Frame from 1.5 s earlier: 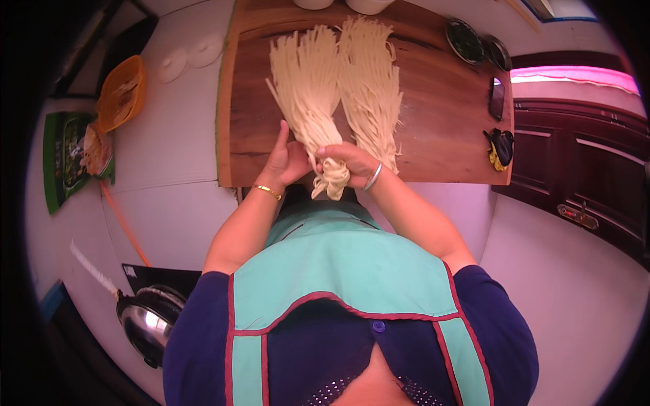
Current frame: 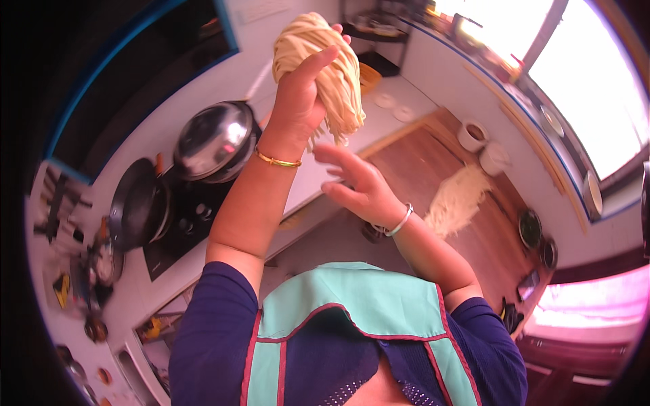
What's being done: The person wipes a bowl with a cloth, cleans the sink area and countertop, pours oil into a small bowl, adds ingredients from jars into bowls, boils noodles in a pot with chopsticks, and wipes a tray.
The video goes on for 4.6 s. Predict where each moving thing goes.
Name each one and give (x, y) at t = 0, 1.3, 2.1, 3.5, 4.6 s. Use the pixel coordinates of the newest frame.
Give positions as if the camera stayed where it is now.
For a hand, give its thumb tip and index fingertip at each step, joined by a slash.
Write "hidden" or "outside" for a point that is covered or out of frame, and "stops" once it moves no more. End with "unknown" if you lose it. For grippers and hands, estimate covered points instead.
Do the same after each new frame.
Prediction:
bundle of pale noodles: (323, 73) (138, 200) (140, 214) stops
left hand: (332, 50)/(328, 29) (130, 229)/(131, 214) (136, 308)/(130, 299) (48, 255)/(48, 251) (43, 223)/(44, 221)
right hand: (325, 188)/(319, 150) (140, 208)/(138, 201) (146, 274)/(149, 268) (49, 256)/(50, 253) (39, 223)/(41, 217)

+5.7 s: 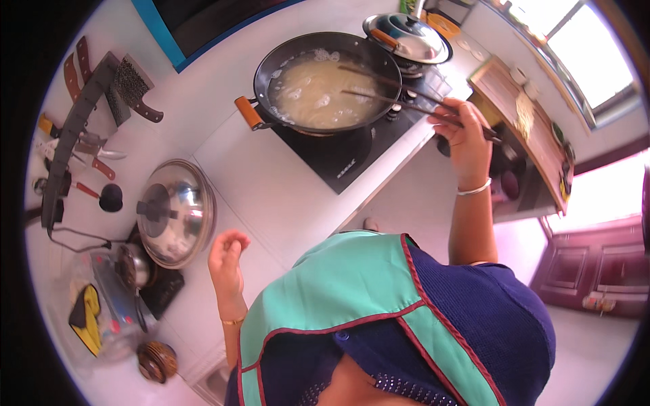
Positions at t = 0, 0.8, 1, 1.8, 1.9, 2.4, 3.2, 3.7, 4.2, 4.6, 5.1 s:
bundle of pale noodles: (323, 93) (323, 93) (323, 93) (324, 100) (327, 98) (328, 95) (339, 91) (328, 89) stops
pair of long dark chopsticks: (416, 100) (404, 68) (384, 60) (343, 60) (337, 54) (366, 58) (342, 47) (377, 36) (401, 48) (381, 213) (393, 345)
left hand: (238, 242)/(240, 233) (353, 116)/(345, 109) (339, 104)/(329, 99) (310, 106)/(309, 98) (308, 113)/(308, 105) (309, 118)/(308, 110) (307, 134)/(304, 125) (313, 126)/(313, 119) (326, 138)/(326, 128) (368, 200)/(378, 184) (376, 328)/(378, 320)
right hand: (467, 106)/(447, 101) (393, 66)/(388, 67) (371, 63)/(368, 65) (331, 63)/(328, 63) (324, 55)/(322, 55) (354, 58)/(353, 62) (328, 25)/(326, 38) (367, 21)/(364, 28) (406, 62)/(402, 60) (400, 222)/(397, 220) (394, 336)/(392, 336)

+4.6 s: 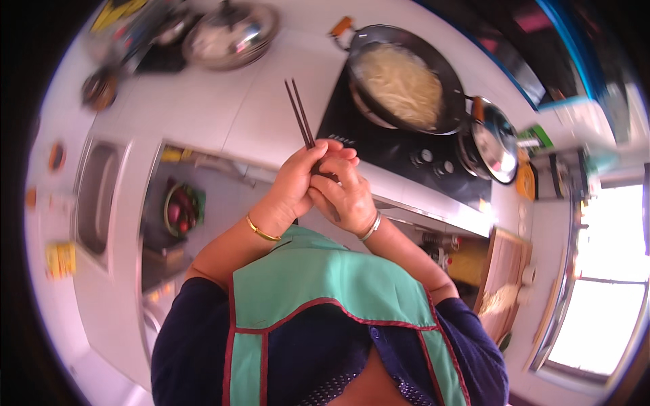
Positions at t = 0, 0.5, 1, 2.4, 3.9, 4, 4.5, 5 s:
pair of long dark chopsticks: (308, 135) (209, 276) (176, 270) (224, 301) (259, 170) (266, 174) (316, 220) (434, 327)
rectangular steel tray: (162, 258) (162, 258) (162, 258) (242, 283) (236, 134) stops
left hand: (318, 146)/(340, 149) (210, 265)/(219, 262) (176, 266)/(179, 263) (206, 287)/(215, 292) (234, 175)/(234, 176) (236, 179)/(238, 183) (330, 236)/(341, 241) (422, 339)/(420, 341)
right hand: (316, 192)/(315, 183) (210, 283)/(209, 282) (174, 268)/(171, 265) (220, 328)/(215, 324) (238, 213)/(251, 206) (243, 215)/(257, 211) (328, 285)/(327, 275) (418, 351)/(426, 347)

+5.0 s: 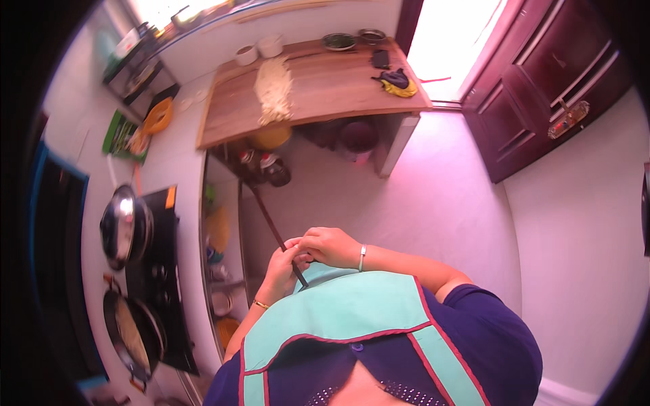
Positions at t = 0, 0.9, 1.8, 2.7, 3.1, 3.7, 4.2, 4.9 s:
pair of long dark chopsticks: (278, 235) (382, 88) (308, 335) outside outside outside outside outside
yellow and dark grey cloth: (396, 82) (395, 85) (355, 308) outside (207, 390) (214, 404) outside (229, 402)
left hand: (298, 244)/(305, 239) (389, 92)/(385, 89) (326, 323)/(329, 314) outside outside outside outside outside
right hand: (309, 253)/(299, 246) (401, 94)/(401, 84) (350, 303)/(346, 302) outside (203, 383)/(191, 376) (222, 404)/(208, 399) outside (240, 398)/(229, 398)

